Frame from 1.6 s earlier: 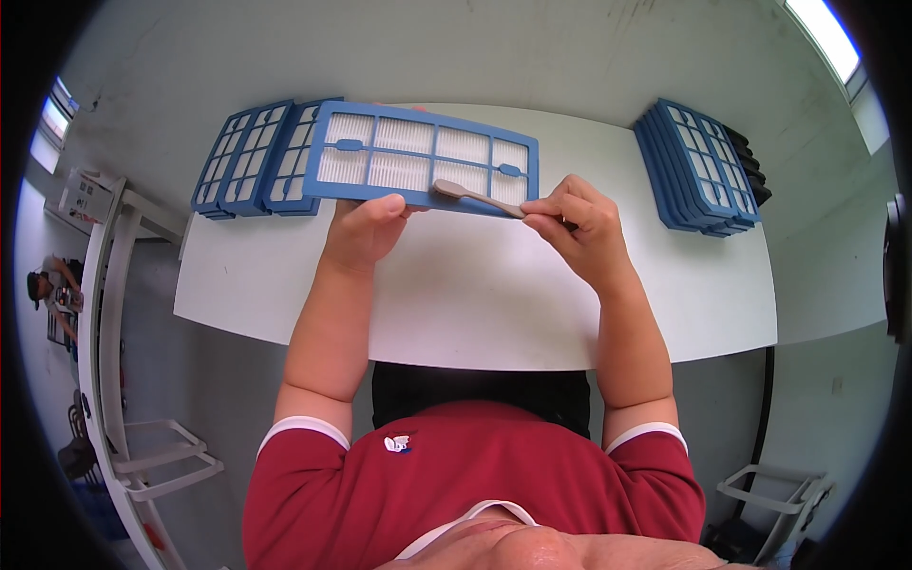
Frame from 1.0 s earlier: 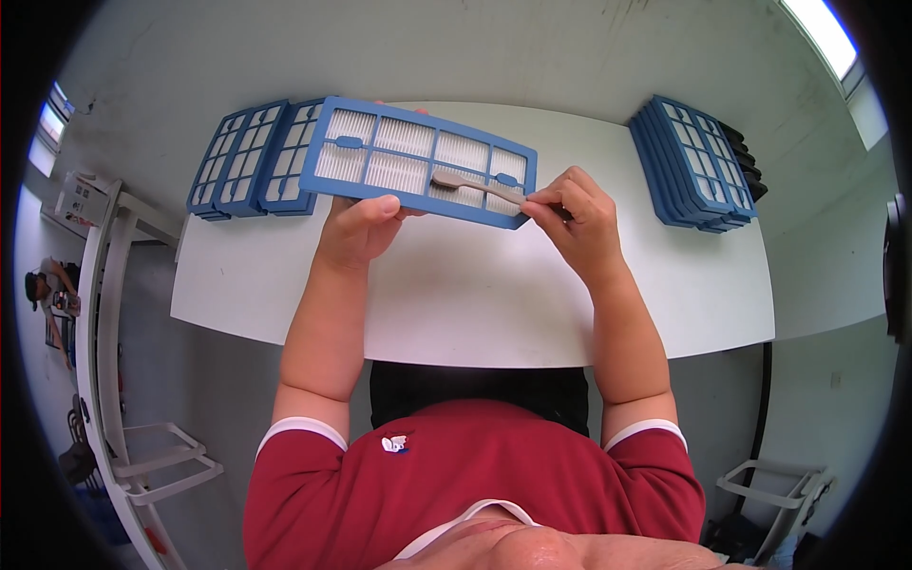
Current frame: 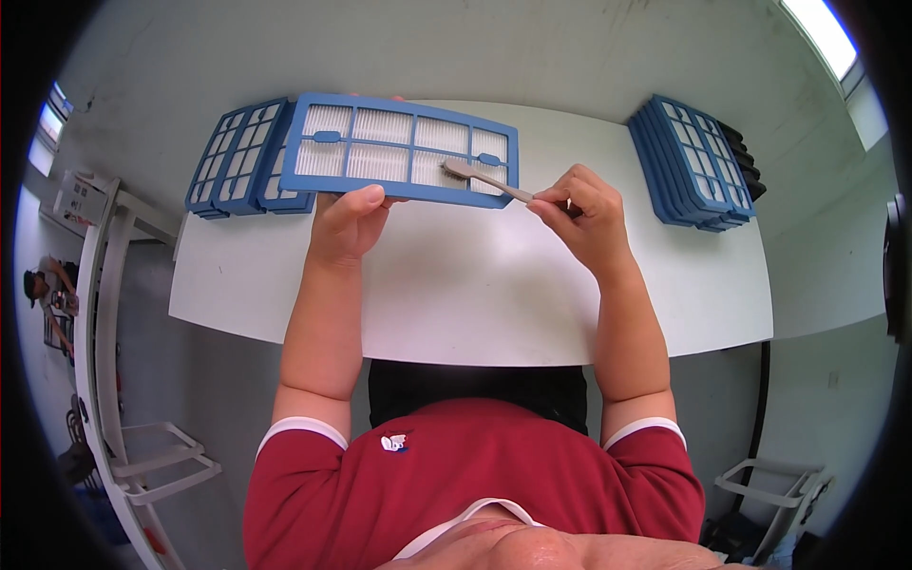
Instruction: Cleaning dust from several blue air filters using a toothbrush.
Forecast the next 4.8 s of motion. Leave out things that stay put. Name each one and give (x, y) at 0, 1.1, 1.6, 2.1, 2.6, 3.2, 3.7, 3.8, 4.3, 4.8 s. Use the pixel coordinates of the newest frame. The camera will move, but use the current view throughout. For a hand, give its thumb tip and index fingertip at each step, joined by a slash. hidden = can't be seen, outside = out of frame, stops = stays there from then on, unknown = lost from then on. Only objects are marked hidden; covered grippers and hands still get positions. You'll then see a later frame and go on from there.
gray toothbrush: (502, 185) (533, 168) (532, 168) (534, 166) (533, 161) (517, 182) (530, 164) (527, 166) (508, 176) (496, 191)
blue air filter: (405, 148) (377, 139) (381, 144) (391, 155) (393, 153) (396, 152) (418, 168) (427, 172) (436, 172) (447, 177)
left hand: (377, 186)/(369, 110) (344, 176)/(344, 110) (352, 182)/(337, 92) (362, 200)/(348, 90) unknown
right hand: (533, 202)/(545, 202) (551, 185)/(562, 185) (553, 188)/(563, 190) (554, 182)/(566, 184) (553, 178)/(567, 180) (542, 196)/(557, 195) (546, 182)/(561, 184) (545, 183)/(561, 185) (529, 197)/(544, 197) (521, 204)/(537, 205)

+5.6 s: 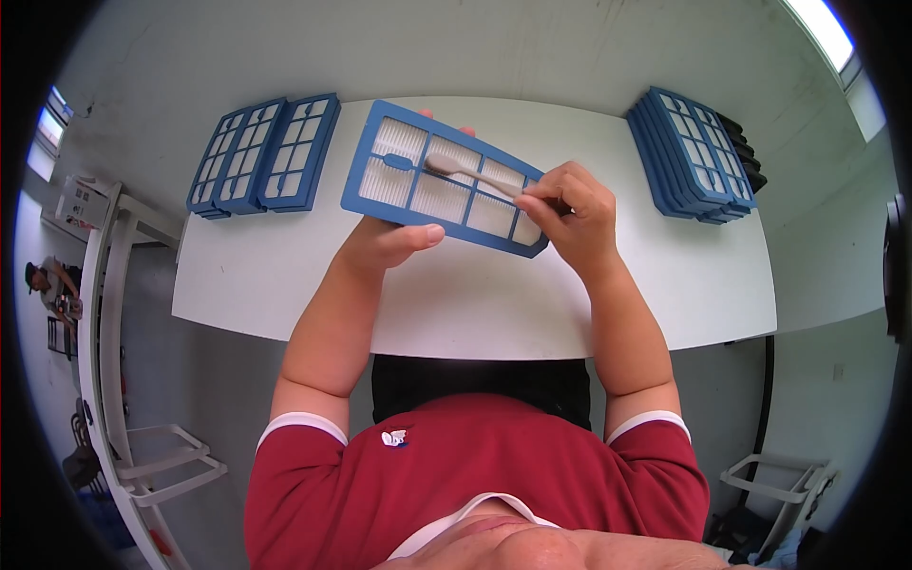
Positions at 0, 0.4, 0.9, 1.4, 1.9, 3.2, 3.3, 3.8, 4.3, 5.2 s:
gray toothbrush: (493, 182) (493, 180) (491, 182) (506, 169) (520, 172) (455, 183) (467, 172) (483, 161) (448, 201) (457, 192)
blue air filter: (455, 181) (468, 194) (473, 198) (458, 175) (454, 139) (452, 202) (453, 205) (454, 204) (436, 193) (427, 184)
left hand: (440, 229)/(436, 112) (463, 246)/(462, 128) (471, 252)/(470, 133) (450, 189)/(451, 148) (365, 141)/(406, 124) (365, 198)/(463, 140) (364, 199)/(465, 142) (363, 191)/(465, 144) (349, 184)/(437, 127) (339, 185)/(419, 118)
right hand: (520, 196)/(536, 195) (517, 199)/(535, 199) (516, 199)/(532, 199) (524, 191)/(538, 182) (521, 198)/(522, 174) (493, 212)/(470, 191) (503, 203)/(483, 179) (513, 196)/(496, 171) (487, 225)/(462, 205) (493, 220)/(471, 201)

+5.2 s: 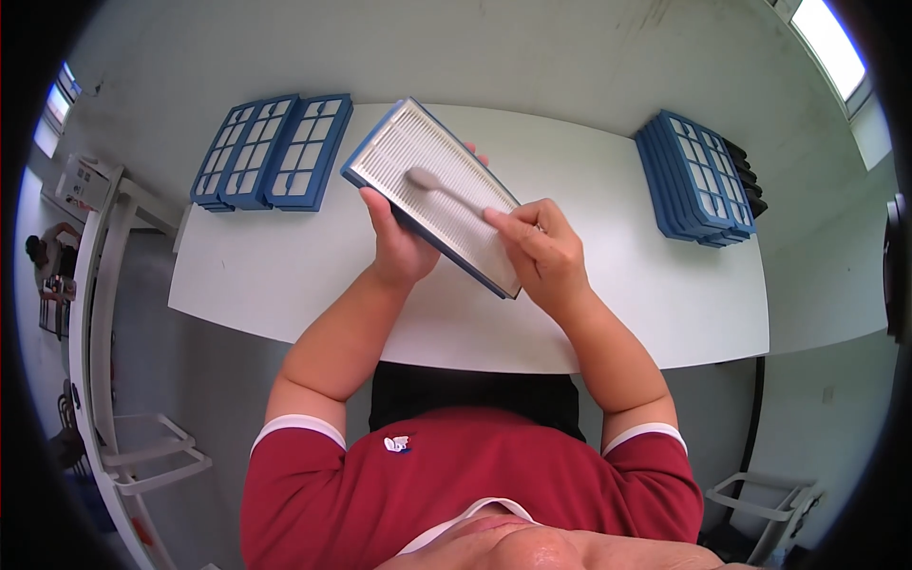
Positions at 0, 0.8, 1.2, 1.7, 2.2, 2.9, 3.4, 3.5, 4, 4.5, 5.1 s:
gray toothbrush: (469, 205) (492, 184) (458, 217) (483, 193) (475, 203) (478, 206) (470, 237) (473, 234) (493, 209) (535, 177) (521, 190)
blue air filter: (440, 195) (413, 188) (391, 184) (394, 180) (385, 167) (368, 163) (353, 154) (357, 151) (355, 136) (393, 167) (443, 172)
left hand: (353, 190)/(436, 129) (323, 185)/(395, 119) (307, 185)/(375, 116) (302, 182)/(372, 116) (283, 184)/(350, 112) (261, 185)/(317, 109) (256, 186)/(306, 112) (255, 185)/(305, 112) (253, 188)/(302, 120) (337, 155)/(396, 136) (439, 171)/(459, 171)
right hand: (502, 235)/(483, 215) (519, 216)/(505, 195) (489, 242)/(472, 224) (507, 222)/(493, 203) (508, 229)/(491, 213) (510, 228)/(502, 215) (502, 244)/(498, 234) (499, 248)/(497, 239) (517, 224)/(519, 217) (548, 199)/(544, 195) (501, 227)/(500, 220)

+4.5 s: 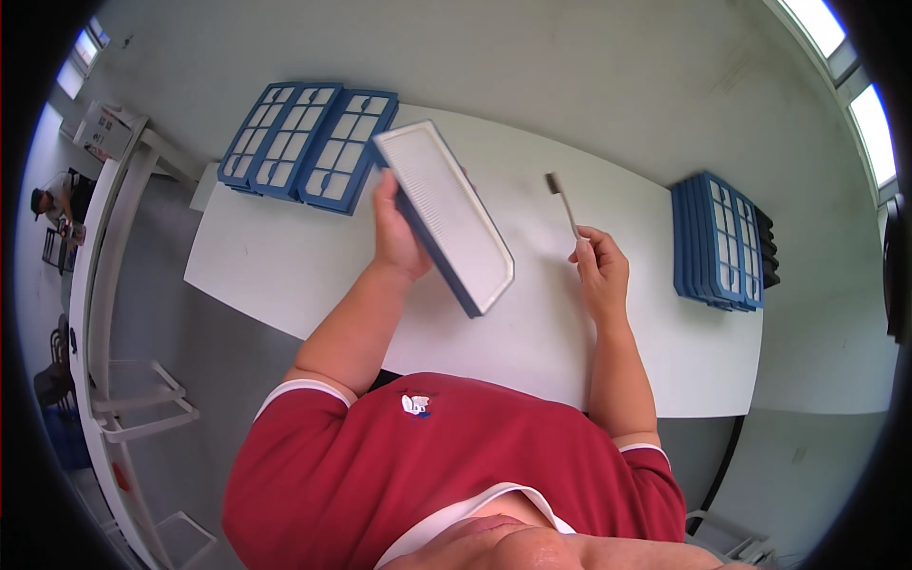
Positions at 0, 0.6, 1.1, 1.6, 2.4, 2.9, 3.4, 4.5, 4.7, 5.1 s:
gray toothbrush: (570, 217) (556, 230) (539, 228) (534, 237) (534, 240) (577, 208) (708, 222) (550, 171) (550, 172) (535, 194)
blue air filter: (446, 217) (489, 214) (247, 94) (259, 120) stops
blue air filter: (720, 235) (720, 235) (720, 235) (720, 235) (720, 235) (720, 235) (716, 232) (562, 159) stops
left hand: (380, 166)/(443, 152) (483, 205)/(498, 199) (269, 114)/(242, 84) (273, 141)/(250, 112) (227, 116)/(211, 118) (310, 115)/(288, 83) (489, 109)/(500, 80) (548, 216)/(558, 100) (550, 219)/(559, 101) (544, 220)/(551, 100)
right hand: (578, 241)/(575, 235) (530, 263)/(529, 254) (527, 262)/(520, 260) (524, 270)/(518, 267) (524, 273)/(517, 269) (594, 242)/(582, 225) (704, 248)/(717, 250) (577, 205)/(568, 176) (574, 207)/(566, 180) (567, 228)/(558, 203)

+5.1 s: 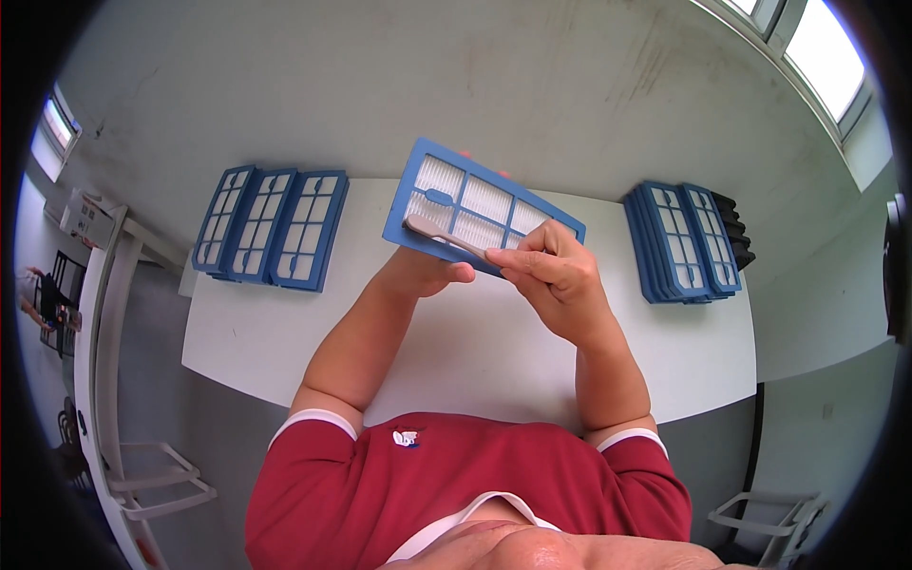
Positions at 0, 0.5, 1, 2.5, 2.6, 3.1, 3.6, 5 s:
gray toothbrush: (470, 248) (483, 233) (496, 219) (500, 239) (517, 223) (500, 248) (519, 227) (529, 219)
blue air filter: (483, 211) (481, 212) (463, 204) (451, 203) (448, 198) (425, 190) (417, 184) (392, 174)
left hand: (476, 273)/(471, 154) (467, 269)/(466, 151) (448, 259)/(450, 141) (424, 255)/(424, 132) (410, 248)/(420, 134) (391, 232)/(394, 123) (367, 227)/(385, 132) (329, 218)/(350, 130)
right hand: (510, 272)/(490, 253) (516, 256)/(500, 241) (524, 242)/(513, 227) (534, 256)/(523, 241) (543, 245)/(538, 232) (531, 266)/(527, 258) (546, 247)/(543, 237) (559, 237)/(562, 230)

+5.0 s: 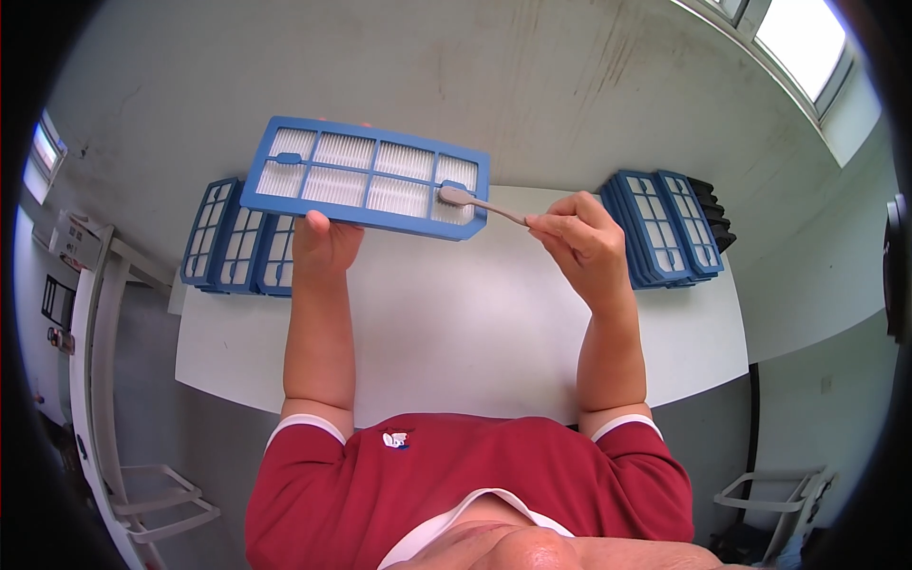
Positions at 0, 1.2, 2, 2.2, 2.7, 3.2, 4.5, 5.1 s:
gray toothbrush: (503, 212) (523, 200) (510, 213) (515, 217) (514, 198) (491, 212) (477, 271) (476, 283)
blue air filter: (369, 175) (374, 192) (377, 187) (381, 190) (394, 200) (399, 193) (433, 264) (444, 277)
left hand: (311, 221)/(327, 138) (327, 258)/(324, 128) (335, 242)/(335, 125) (339, 248)/(338, 126) (362, 266)/(361, 132) (366, 257)/(360, 129) (417, 297)/(411, 213) (435, 312)/(431, 230)
right hand: (533, 227)/(535, 220) (547, 216)/(551, 209) (536, 228)/(535, 219) (541, 231)/(538, 221) (538, 217)/(539, 209) (520, 233)/(521, 221) (498, 284)/(494, 274) (499, 292)/(496, 285)

